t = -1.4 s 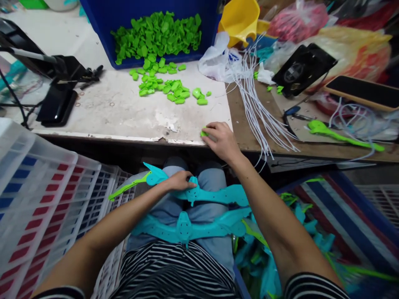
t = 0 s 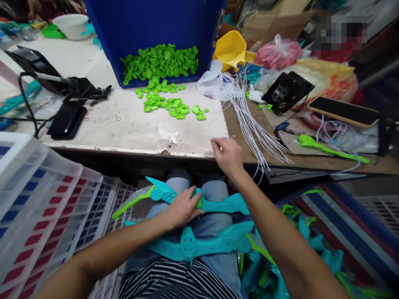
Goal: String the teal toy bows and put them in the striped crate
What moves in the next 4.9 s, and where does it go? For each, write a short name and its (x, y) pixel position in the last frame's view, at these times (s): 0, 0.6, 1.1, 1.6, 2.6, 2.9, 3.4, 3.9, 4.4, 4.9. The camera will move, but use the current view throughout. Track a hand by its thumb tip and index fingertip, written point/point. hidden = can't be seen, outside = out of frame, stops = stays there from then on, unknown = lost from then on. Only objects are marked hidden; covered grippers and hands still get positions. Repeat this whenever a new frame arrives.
teal toy bow with green tips: (188, 245) (188, 245) (188, 245) (188, 245) (189, 242) (186, 241) (193, 231) (194, 236) (195, 227) (187, 246)
small green plastic cap: hidden (201, 148) (202, 198) (201, 206) hidden hidden hidden hidden hidden hidden
small green plastic cap: hidden hidden hidden (196, 113) (195, 111) (199, 119) (208, 162) (194, 236) (193, 235) hidden
left hand: (200, 210)/(200, 193) (198, 205)/(196, 201) (204, 199)/(200, 200) (207, 203)/(196, 199) (189, 228)/(192, 214) (184, 262)/(193, 230) (189, 241)/(193, 224) (202, 222)/(188, 227) (195, 236)/(190, 227) (181, 260)/(199, 242)
right hand: (209, 146)/(204, 146) (201, 149)/(200, 147) (203, 201)/(198, 195) (201, 208)/(201, 201) (198, 113)/(192, 114) (197, 124)/(196, 121) (207, 163)/(204, 159) (195, 242)/(188, 236) (193, 233)/(195, 214) (210, 150)/(207, 148)

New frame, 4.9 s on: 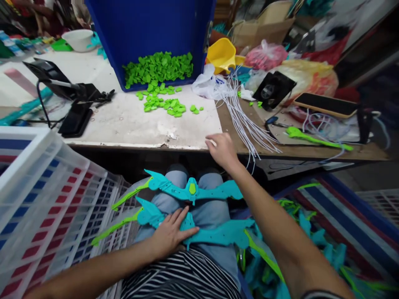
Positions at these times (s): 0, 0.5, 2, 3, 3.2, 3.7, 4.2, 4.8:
teal toy bow with green tips: (192, 191) (192, 191) (192, 191) (192, 191) (192, 191) (188, 190) stops
small green plastic cap: (192, 189) (192, 189) (192, 189) (192, 189) (192, 189) (188, 188) stops
small green plastic cap: (193, 108) (193, 104) (184, 225) hidden hidden (204, 226) stops
white bow string: hidden hidden hidden (284, 180) (277, 186) (274, 190) (276, 184) (260, 179)
white bow string: hidden hidden hidden (293, 180) (287, 189) (285, 195) (286, 188) (270, 182)
left hand: (182, 244)/(198, 227) (190, 232)/(196, 211) (187, 222)/(189, 215) (278, 224)/(279, 227) (282, 233)/(280, 241) (279, 240)/(277, 244) (271, 236)/(272, 231) (262, 233)/(266, 236)
right hand: (206, 141)/(203, 140) (190, 105)/(191, 106) (219, 202)/(218, 194) (296, 206)/(285, 202) (286, 225)/(275, 221) (289, 237)/(277, 233) (291, 237)/(282, 236) (278, 236)/(270, 233)

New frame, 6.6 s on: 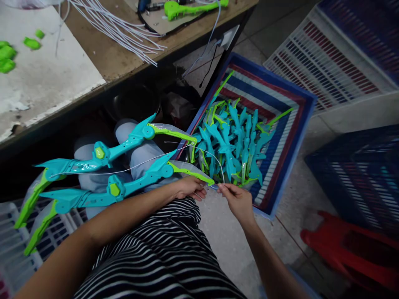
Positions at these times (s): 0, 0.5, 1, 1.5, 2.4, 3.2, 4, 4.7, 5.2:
teal toy bow with green tips: (115, 190) (115, 190) (117, 188) (112, 190) (120, 194) (100, 211) (81, 228) (65, 225) (58, 228)
small green plastic cap: (115, 189) (115, 189) (114, 186) (100, 192) hidden hidden hidden hidden hidden
white bow string: (211, 154) (202, 156) (178, 184) (117, 215) (24, 260) (44, 250) (47, 251) outside (32, 252)
left hand: (203, 189)/(209, 188) (206, 187)/(208, 187) (151, 187)/(147, 190) (60, 242)/(73, 236) outside outside outside outside outside
right hand: (219, 183)/(217, 186) (214, 181)/(211, 182) (210, 182)/(216, 167) (158, 176)/(151, 167) (102, 203)/(107, 191) (105, 205)/(107, 194) outside outside outside

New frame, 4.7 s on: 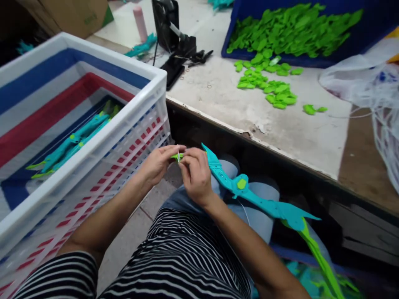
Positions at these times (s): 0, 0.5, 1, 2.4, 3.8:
teal toy bow with green tips: (224, 228) (224, 228) (224, 230) (217, 233) (230, 244)
white bow string: (246, 213) (246, 213) (246, 213) (246, 213) (264, 240)
white bow string: (179, 159) (223, 235) (227, 242) (182, 235) (219, 288)
left hand: (181, 150)/(183, 152) (180, 148)/(175, 151) (181, 149)/(176, 154) (153, 192)/(160, 193) (268, 223)/(269, 227)
right hand: (182, 161)/(178, 163) (184, 155)/(180, 158) (179, 153)/(176, 145) (156, 187)/(154, 189) (251, 273)/(252, 259)

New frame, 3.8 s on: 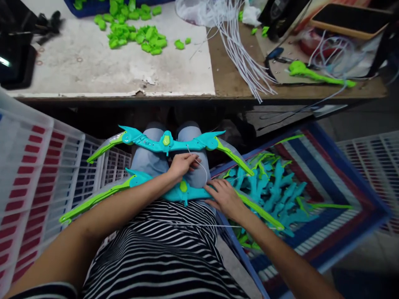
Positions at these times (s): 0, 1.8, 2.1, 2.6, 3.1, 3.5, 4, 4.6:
teal toy bow with green tips: (166, 143) (174, 135) (172, 135) (174, 136) (171, 135) (170, 135) (165, 138) (154, 142)
teal toy bow with green tips: (183, 190) (105, 188) stops
white bow string: (203, 169) hidden (139, 158) (137, 158) (134, 158) (133, 158) (138, 153) (130, 161)
white bow string: (193, 225) (117, 200) stops
right hand: (206, 197)/(203, 187) (147, 139)/(147, 138) (146, 139)/(147, 138) (148, 140)/(149, 138) (145, 140)/(148, 138) (144, 140)/(146, 139) (149, 141)/(148, 138) (72, 126)/(80, 128)

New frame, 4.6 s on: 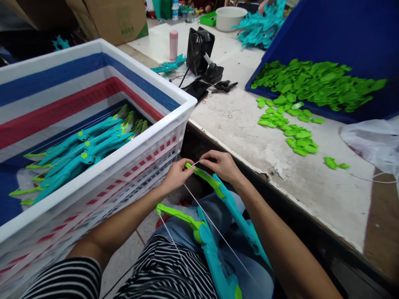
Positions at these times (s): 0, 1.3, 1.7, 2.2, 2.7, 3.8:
teal toy bow with green tips: (249, 233) (263, 245) (266, 246) (268, 250) (265, 250) (258, 247)
teal toy bow with green tips: (233, 291) (233, 291) (233, 291) (233, 291) (233, 291) outside
small green plastic cap: (238, 292) hidden hidden hidden hidden outside
white bow string: (218, 230) (197, 178) (198, 164) (198, 169) (195, 189) (229, 239)
white bow string: (172, 238) (172, 238) (172, 238) (172, 238) (172, 238) (222, 297)
left hand: (195, 167)/(195, 166) (197, 158)/(193, 160) (202, 162)/(197, 164) (199, 167)/(201, 167) (197, 173)/(198, 175) (212, 265)/(227, 267)
right hand: (198, 159)/(198, 161) (200, 165)/(195, 162) (200, 163)/(196, 155) (201, 165)/(197, 166) (201, 173)/(197, 177) (248, 246)/(250, 230)

